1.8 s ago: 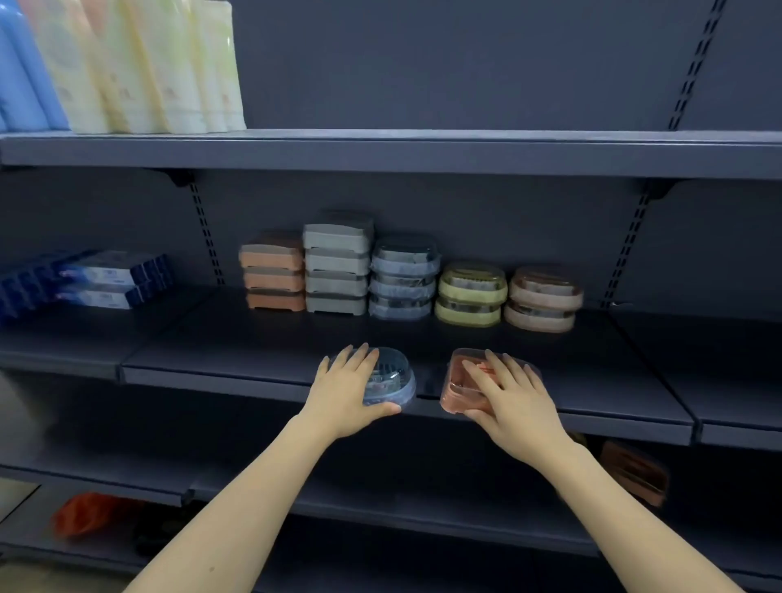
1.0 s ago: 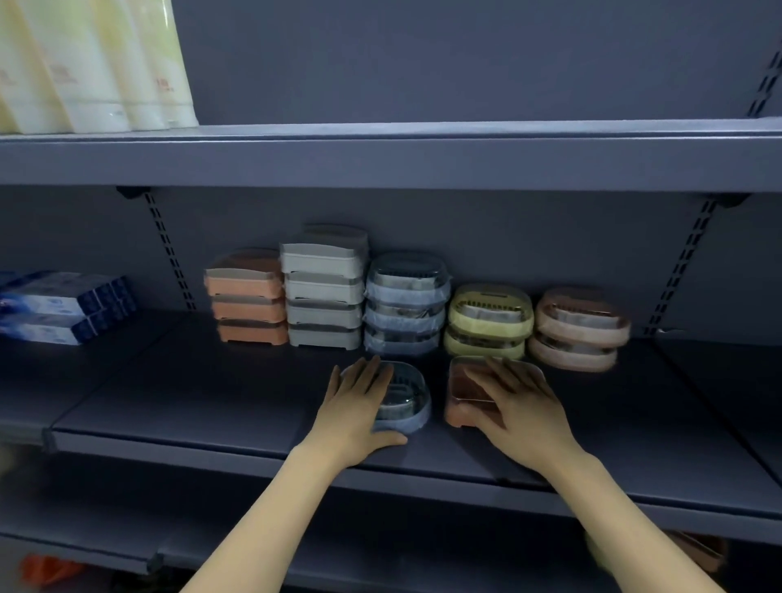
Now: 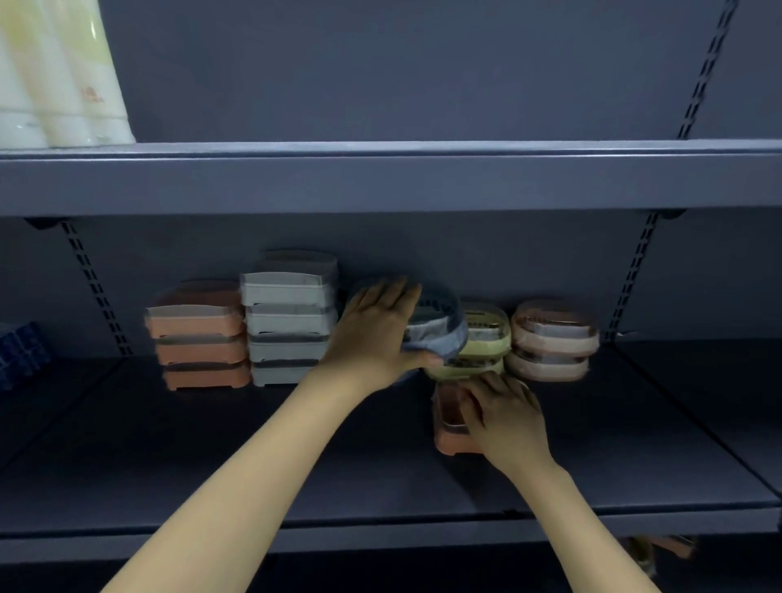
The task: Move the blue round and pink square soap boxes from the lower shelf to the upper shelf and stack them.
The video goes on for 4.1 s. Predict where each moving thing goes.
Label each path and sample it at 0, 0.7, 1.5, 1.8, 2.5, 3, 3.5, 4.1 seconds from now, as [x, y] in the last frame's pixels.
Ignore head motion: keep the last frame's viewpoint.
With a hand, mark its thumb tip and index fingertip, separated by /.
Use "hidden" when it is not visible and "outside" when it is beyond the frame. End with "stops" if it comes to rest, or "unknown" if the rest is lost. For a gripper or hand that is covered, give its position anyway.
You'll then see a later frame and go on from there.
blue round soap box: [422, 328] [411, 334] [396, 275] [395, 271] [391, 276] stops
pink square soap box: [472, 417] [471, 417] [473, 417] [475, 413] [469, 424] [431, 427] [287, 432] [230, 367]
left hand: [443, 348]/[418, 268] [437, 362]/[412, 282] [424, 298]/[407, 238] [420, 294]/[405, 238] [482, 454]/[475, 372] [441, 463]/[424, 381] [259, 472]/[258, 393] [156, 391]/[154, 312]
right hand: [471, 397]/[467, 398] [470, 396]/[465, 396] [449, 407]/[460, 391] [450, 439]/[453, 375] [470, 472]/[456, 385] [435, 463]/[421, 389] [237, 466]/[243, 397] [171, 399]/[202, 338]

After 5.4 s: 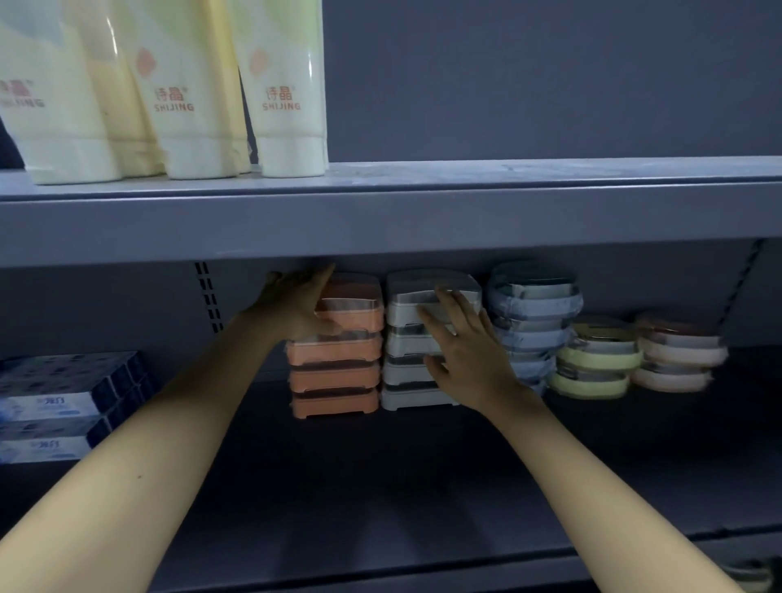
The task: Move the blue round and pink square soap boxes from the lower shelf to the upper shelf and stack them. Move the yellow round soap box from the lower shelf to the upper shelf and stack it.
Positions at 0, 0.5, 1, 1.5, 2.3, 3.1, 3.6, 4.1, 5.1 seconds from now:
yellow round soap box: hidden hidden hidden hidden outside [670, 502] [654, 495] [666, 546] outside
yellow round soap box: [736, 563] [736, 563] [736, 563] [736, 563] [736, 563] [735, 569] [724, 563] [750, 592] outside
left hand: [344, 324]/[332, 254] [380, 362]/[365, 302] [528, 465]/[513, 407] outside outside [698, 513]/[655, 477] [675, 512]/[645, 464] [697, 566]/[644, 507] outside
right hand: [427, 351]/[421, 299] [432, 382]/[428, 323] [541, 482]/[543, 429] outside outside [740, 592]/[720, 530] [732, 590]/[708, 528] outside/[724, 543] outside

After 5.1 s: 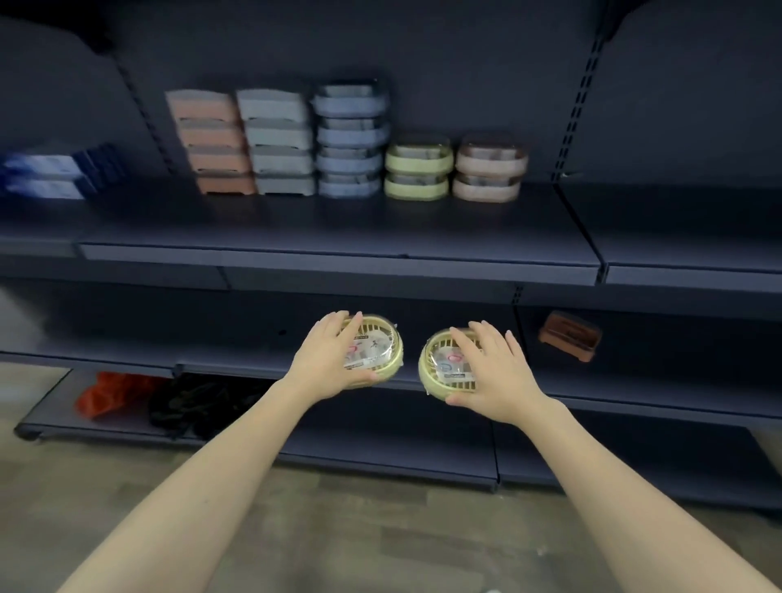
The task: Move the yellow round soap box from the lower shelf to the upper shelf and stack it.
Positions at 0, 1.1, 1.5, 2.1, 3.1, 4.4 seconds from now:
yellow round soap box: [368, 348] [361, 233] [370, 221] [380, 216] [383, 214] [444, 108]
yellow round soap box: [455, 364] [457, 230] [452, 219] [439, 174] [421, 133] [428, 141]
left hand: [382, 370]/[358, 308] [373, 240]/[357, 197] [382, 229]/[368, 187] [386, 224]/[379, 186] [387, 218]/[380, 181] [451, 117]/[446, 62]
right hand: [442, 393]/[451, 323] [442, 247]/[455, 192] [439, 238]/[443, 187] [425, 187]/[431, 141] [405, 146]/[414, 103] [467, 221]/[468, 213]

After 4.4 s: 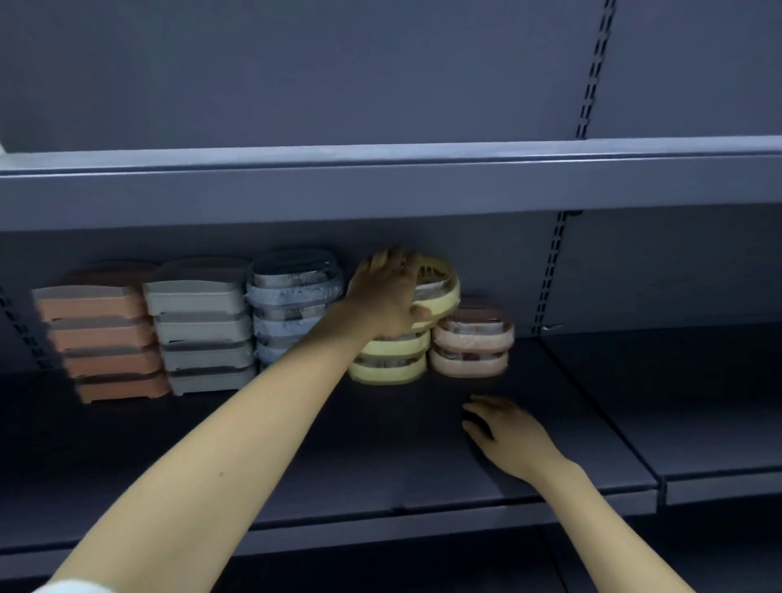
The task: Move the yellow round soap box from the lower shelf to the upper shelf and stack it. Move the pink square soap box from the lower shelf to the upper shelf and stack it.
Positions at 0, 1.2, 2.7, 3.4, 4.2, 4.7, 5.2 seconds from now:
yellow round soap box: [418, 289] [400, 271] [390, 277] stops
pink square soap box: [583, 518] [583, 518] [583, 518] [583, 518] [582, 510] [572, 521] outside
left hand: [432, 305]/[415, 242] [399, 316]/[407, 238] [628, 496]/[598, 429] outside/[626, 558] [517, 543]/[494, 507] [513, 551]/[491, 514] outside/[530, 551]
right hand: [462, 417]/[458, 397] [465, 419]/[460, 398] [682, 565]/[667, 543] outside/[649, 578] [569, 533]/[566, 482] [565, 541]/[555, 489] outside/[567, 558]

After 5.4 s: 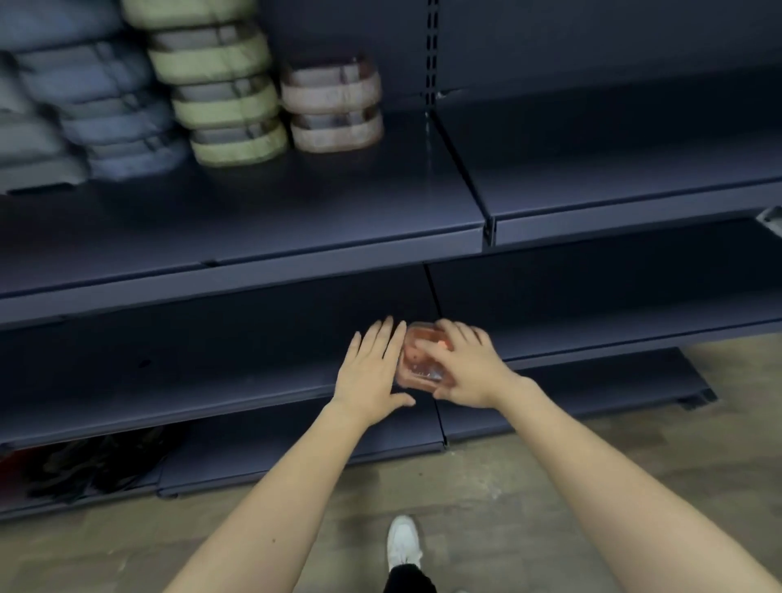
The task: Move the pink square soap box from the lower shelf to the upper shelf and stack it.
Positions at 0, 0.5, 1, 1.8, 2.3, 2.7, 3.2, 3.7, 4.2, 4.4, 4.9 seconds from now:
pink square soap box: [426, 357] [309, 386] outside outside outside outside outside outside outside outside outside
left hand: [417, 391]/[399, 314] [319, 425]/[287, 312] outside outside outside outside outside outside outside outside outside
right hand: [432, 392]/[413, 335] [312, 425]/[297, 336] outside outside outside outside outside outside outside outside outside

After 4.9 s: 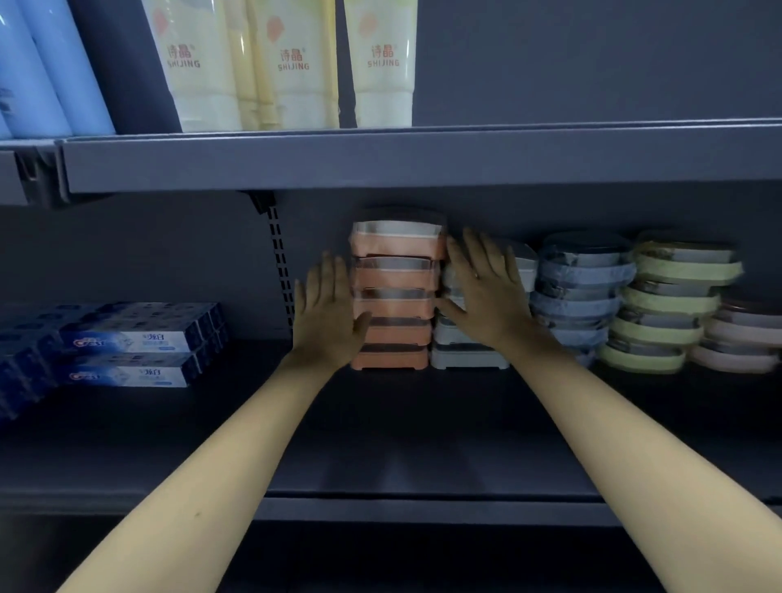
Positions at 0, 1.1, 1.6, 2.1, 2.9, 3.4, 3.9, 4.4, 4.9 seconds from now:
left hand: [369, 305]/[334, 252] [376, 304]/[382, 225] [381, 351]/[327, 304] [370, 339]/[348, 326] [358, 335]/[337, 310] [385, 318]/[334, 259] [383, 307]/[354, 234] [380, 297]/[351, 229] [386, 303]/[364, 237]
right hand: [436, 291]/[454, 231] [413, 289]/[406, 213] [423, 340]/[432, 291] [430, 368]/[438, 342] [427, 372]/[436, 333] [410, 328]/[428, 264] [404, 309]/[402, 235] [399, 305]/[398, 235] [408, 320]/[411, 237]

